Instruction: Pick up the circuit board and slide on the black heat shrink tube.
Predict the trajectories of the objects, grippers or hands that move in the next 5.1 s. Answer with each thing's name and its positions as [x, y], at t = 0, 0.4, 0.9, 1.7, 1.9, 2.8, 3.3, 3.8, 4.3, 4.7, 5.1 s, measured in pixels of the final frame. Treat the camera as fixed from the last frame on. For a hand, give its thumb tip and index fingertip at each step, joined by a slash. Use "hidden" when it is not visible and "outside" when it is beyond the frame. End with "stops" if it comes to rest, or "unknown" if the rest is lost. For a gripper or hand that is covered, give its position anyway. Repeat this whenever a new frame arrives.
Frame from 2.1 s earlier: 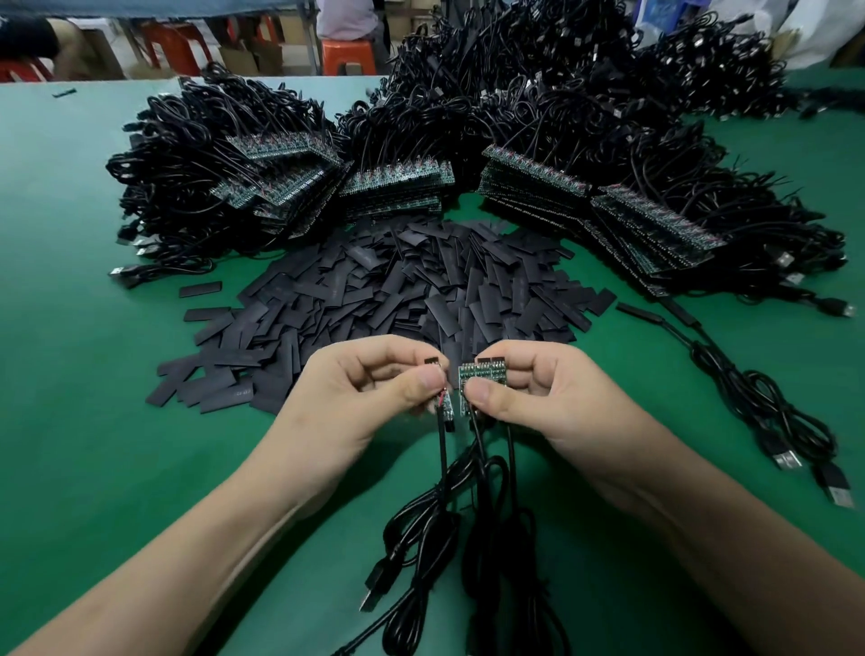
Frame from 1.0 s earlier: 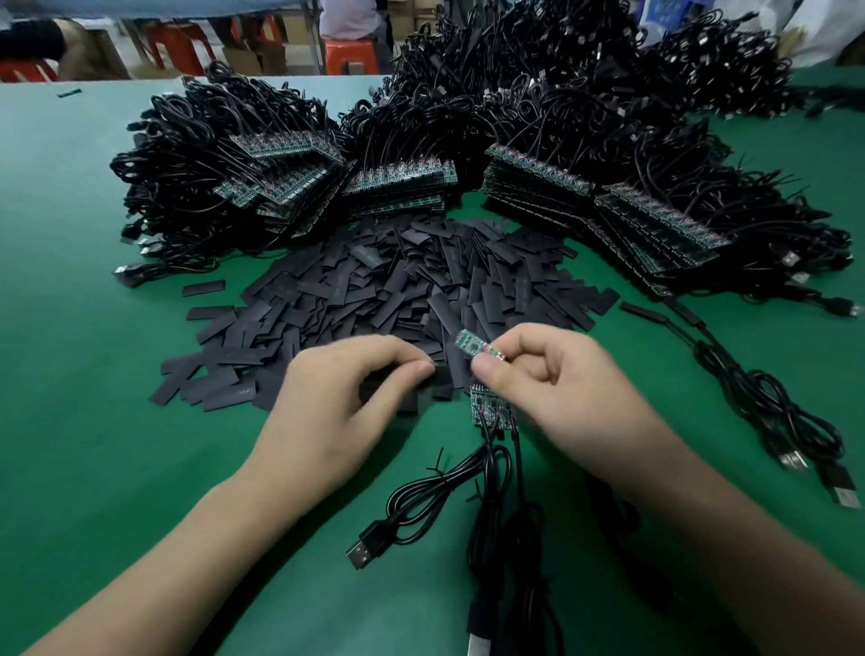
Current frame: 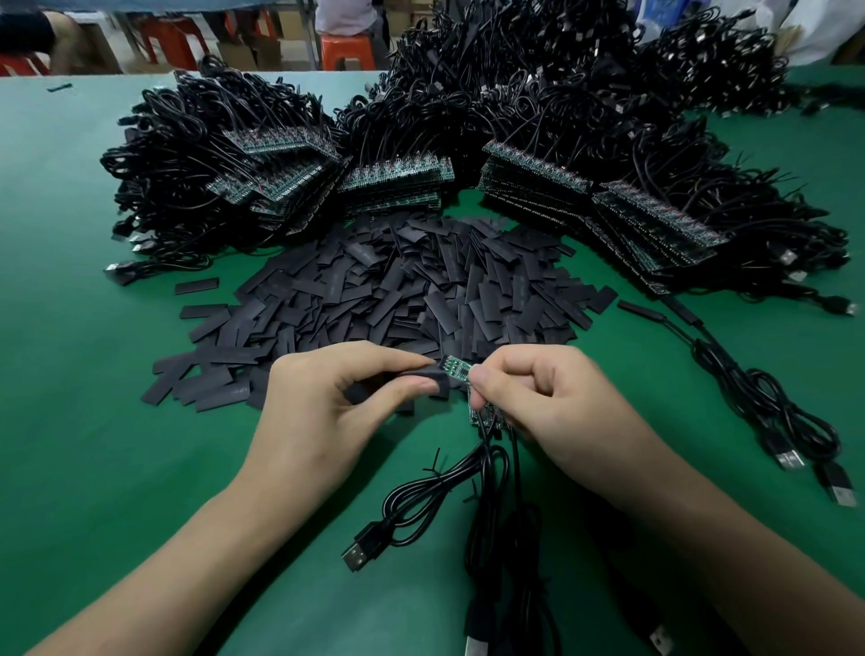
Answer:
small circuit board with black USB cable: [459, 369] [450, 405] [463, 386] [461, 400] [462, 403] [459, 400] [456, 402] [441, 370] [435, 356] [635, 299] [626, 310]
black heat shrink tube: [422, 380] [402, 395] [421, 385] [423, 398] [427, 400] [433, 400] [434, 403] [425, 358] [424, 345] [624, 295] [617, 306]
left hand: [433, 381]/[440, 357] [428, 399]/[431, 370] [426, 391]/[431, 363] [435, 413]/[440, 379] [442, 415]/[444, 381] [447, 407]/[448, 377] [445, 406]/[450, 376] [429, 372]/[426, 324] [447, 375]/[411, 302] [479, 415]/[471, 388] [512, 448]/[474, 441]
right hand: [475, 366]/[478, 408] [461, 403]/[479, 441] [476, 382]/[491, 425] [472, 393]/[488, 434] [467, 399]/[478, 438] [462, 398]/[462, 422] [461, 401]/[463, 422] [466, 392]/[449, 375] [453, 392]/[443, 376] [649, 307]/[639, 302] [502, 374]/[513, 387]

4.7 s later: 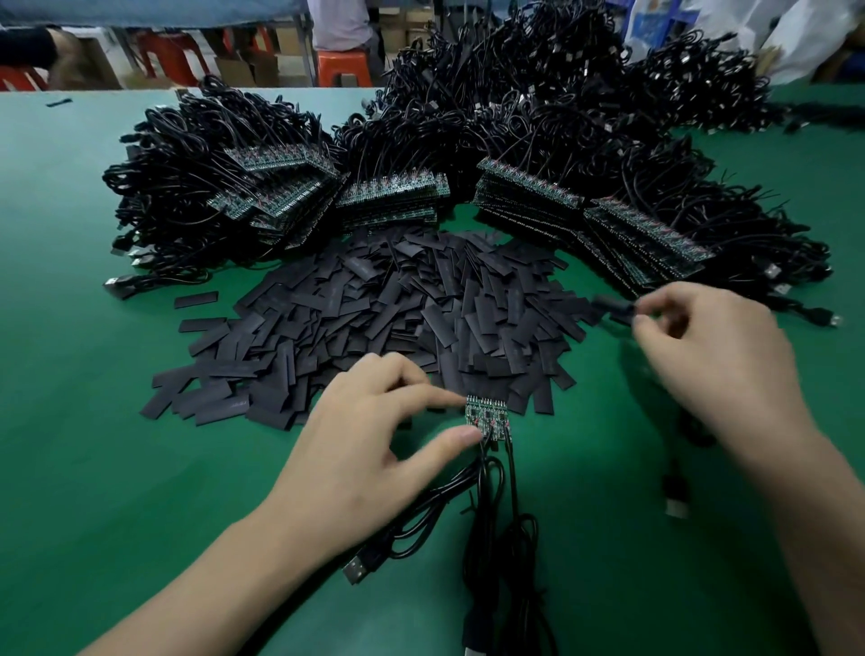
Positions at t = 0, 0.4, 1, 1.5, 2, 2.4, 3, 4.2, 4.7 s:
small circuit board with black USB cable: [474, 418] [474, 418] [473, 386] [460, 388] [443, 405] [420, 371] [542, 295] [459, 379] [483, 361]
small circuit board with black USB cable: [501, 421] [501, 421] [501, 385] [497, 380] [476, 396] [461, 442] stops
small circuit board with black USB cable: [488, 419] [488, 419] [487, 385] [478, 383] [459, 399] [444, 445] stops
black heat shrink tube: hidden hidden hidden hidden hidden hidden [395, 399] [435, 409] [426, 385]
left hand: [476, 427]/[468, 400] [508, 460]/[471, 452] [475, 435]/[488, 427] [407, 386]/[426, 381] [450, 419]/[448, 435] [444, 387]/[420, 403] [431, 412]/[401, 388] [432, 397]/[439, 368] [441, 401]/[429, 366]
right hand: [640, 319]/[630, 315] [498, 386]/[509, 399] [482, 398]/[512, 423] [476, 400]/[471, 406] [458, 415]/[465, 437] [459, 399]/[452, 389] [550, 311]/[542, 343] [455, 396]/[457, 410] [498, 354]/[478, 395]

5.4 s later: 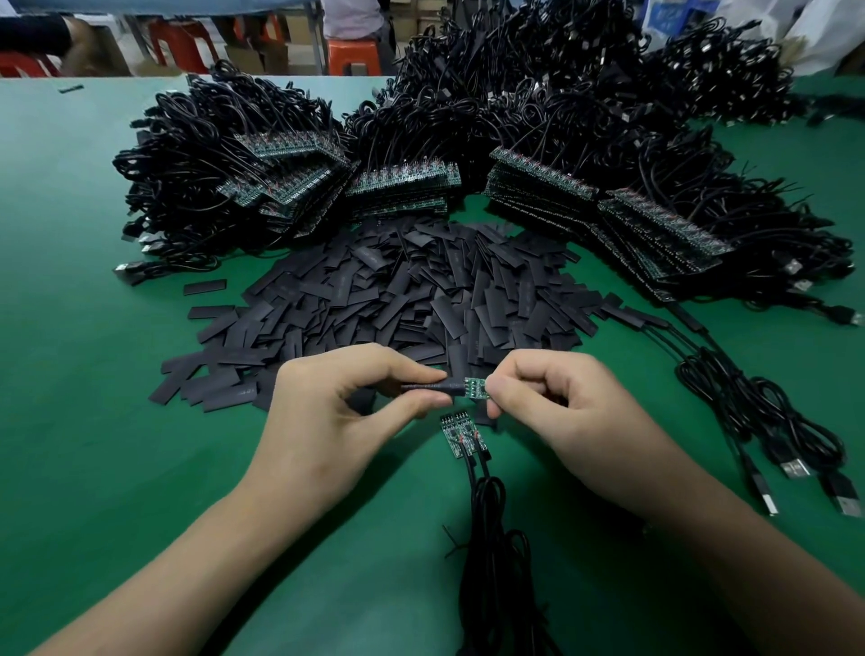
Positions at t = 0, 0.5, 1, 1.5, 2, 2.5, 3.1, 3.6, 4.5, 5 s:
small circuit board with black USB cable: [477, 388] [472, 402] [471, 391] [475, 403] [459, 387] [437, 372] [432, 369] [639, 309] stops
small circuit board with black USB cable: [472, 433] [472, 433] [472, 433] [472, 433] [472, 433] [472, 433] [472, 433] [472, 433] [470, 396] [531, 355]
small circuit board with black USB cable: [454, 436] [454, 436] [454, 436] [454, 436] [454, 436] [454, 436] [454, 436] [454, 436] [454, 397] [437, 436]
black heat shrink tube: [437, 387] [438, 402] [432, 391] [441, 402] [436, 383] [429, 364] [426, 361] [635, 304] stops
left hand: [444, 398]/[439, 375] [453, 415]/[447, 381] [451, 402]/[445, 374] [457, 408]/[456, 385] [448, 387]/[446, 359] [461, 397]/[434, 305] [449, 392]/[425, 304] [454, 404]/[439, 386] [465, 420]/[452, 426] [444, 417]/[441, 396]
right hand: [492, 383]/[492, 420] [477, 394]/[488, 434] [484, 398]/[483, 424] [481, 406]/[484, 436] [478, 390]/[472, 409] [467, 400]/[459, 408] [459, 406]/[452, 397] [664, 303]/[661, 288] [462, 407]/[465, 424] [523, 339]/[530, 371]

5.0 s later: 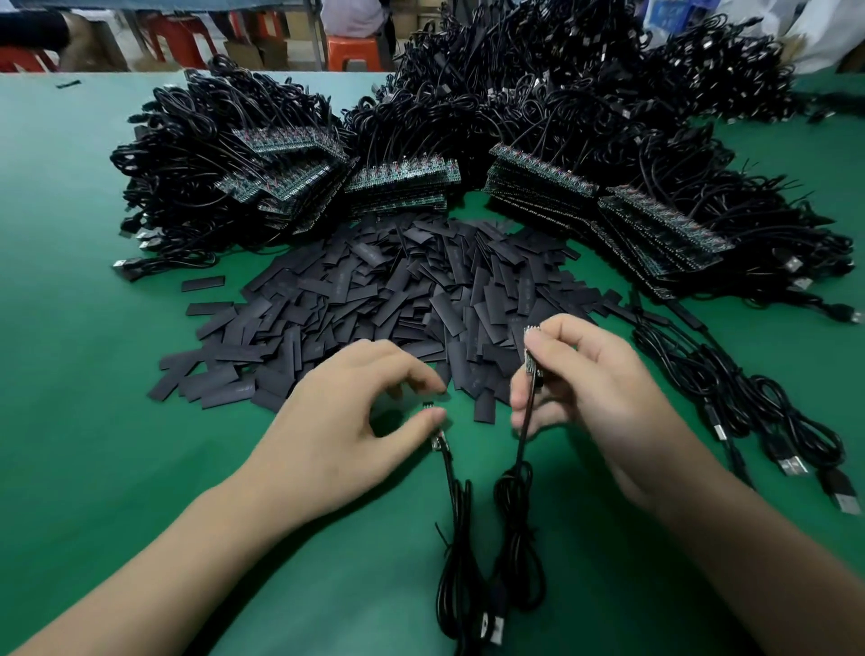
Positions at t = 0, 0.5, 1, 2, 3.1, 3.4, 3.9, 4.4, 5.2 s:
small circuit board with black USB cable: [531, 352] [506, 374] [501, 362] [471, 380] [471, 403] [467, 413] [465, 398] [445, 370] [623, 311]
small circuit board with black USB cable: [437, 433] [420, 440] stops
black heat shrink tube: hidden hidden [449, 384] [431, 370] [441, 396] [447, 409] [451, 391] [441, 362] [609, 307]
left hand: [444, 414]/[441, 393] [475, 411]/[484, 390] [443, 396]/[452, 385] [434, 383]/[434, 360] [446, 405]/[449, 382] [453, 415]/[456, 391] [452, 398]/[452, 369] [451, 397]/[435, 328] [475, 438]/[476, 419]
right hand: [523, 336]/[530, 368] [488, 379]/[518, 390] [488, 373]/[511, 382] [478, 385]/[473, 384] [473, 411]/[479, 425] [468, 418]/[473, 435] [474, 407]/[475, 423] [464, 416]/[461, 408] [658, 351]/[623, 298]

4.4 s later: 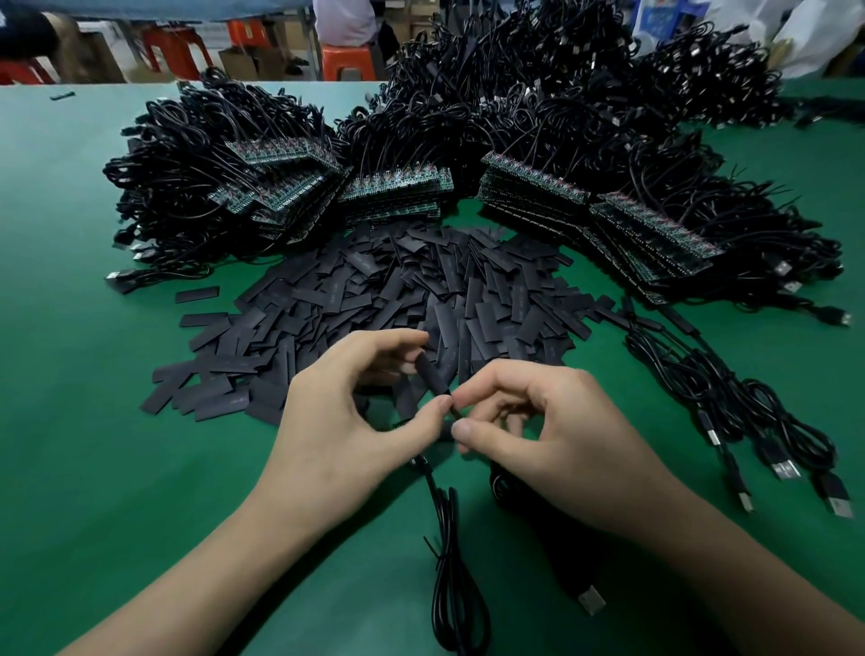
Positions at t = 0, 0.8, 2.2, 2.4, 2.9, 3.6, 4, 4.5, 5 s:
small circuit board with black USB cable: [437, 381] [615, 318] [660, 337] stops
small circuit board with black USB cable: [419, 463] [419, 463] [438, 404] [484, 353] [460, 385] [473, 378] [468, 394] [464, 422] [469, 426]
black heat shrink tube: [431, 375] [601, 314] [653, 333] stops
black heat shrink tube: [446, 430] [446, 430] hidden [443, 432] [443, 411] [410, 379] [422, 395] [425, 417] [432, 424]
left hand: [444, 407]/[428, 338] [469, 447]/[470, 428] [457, 425]/[437, 375] [457, 451]/[442, 412] [436, 398]/[440, 404] [422, 391]/[418, 369] [435, 405]/[433, 382] [438, 431]/[434, 403] [441, 439]/[449, 409]
right hand: [458, 425]/[455, 417] [651, 356]/[615, 303] [454, 417]/[450, 426] [490, 367]/[491, 380] [461, 402]/[474, 407] [485, 380]/[487, 408] [477, 393]/[483, 421] [476, 413]/[485, 437] [479, 414]/[485, 438]

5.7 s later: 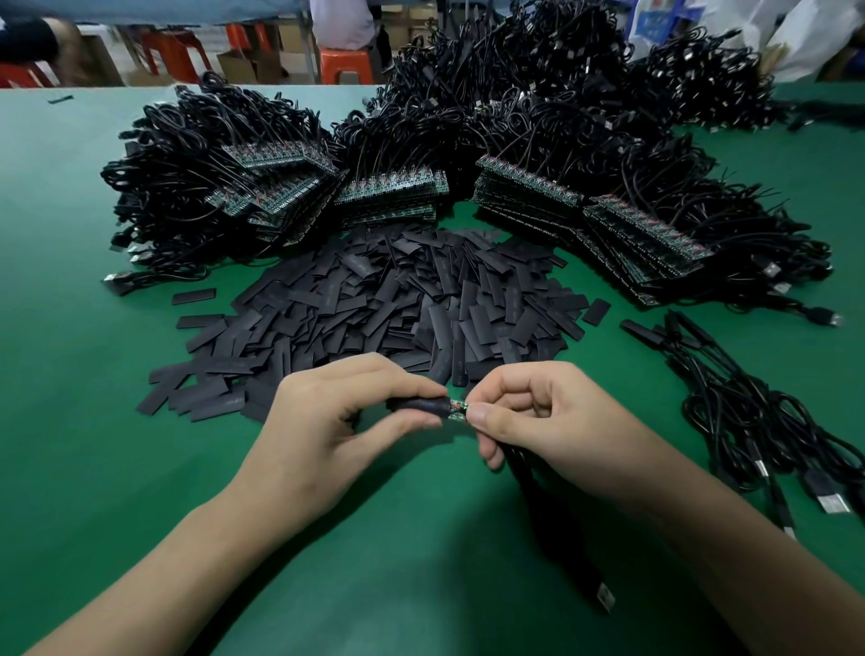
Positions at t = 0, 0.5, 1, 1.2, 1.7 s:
small circuit board with black USB cable: [457, 408] [456, 410] [452, 416] [448, 398] [444, 380]
black heat shrink tube: [420, 406] [422, 407] [430, 412] [427, 387] [434, 369]
left hand: [432, 415]/[437, 389] [436, 414]/[440, 391] [436, 418]/[446, 395] [450, 407]/[421, 352] [447, 399]/[418, 339]
right hand: [472, 412]/[472, 428] [471, 412]/[470, 424] [463, 416]/[463, 430] [464, 402]/[466, 418] [463, 391]/[460, 407]

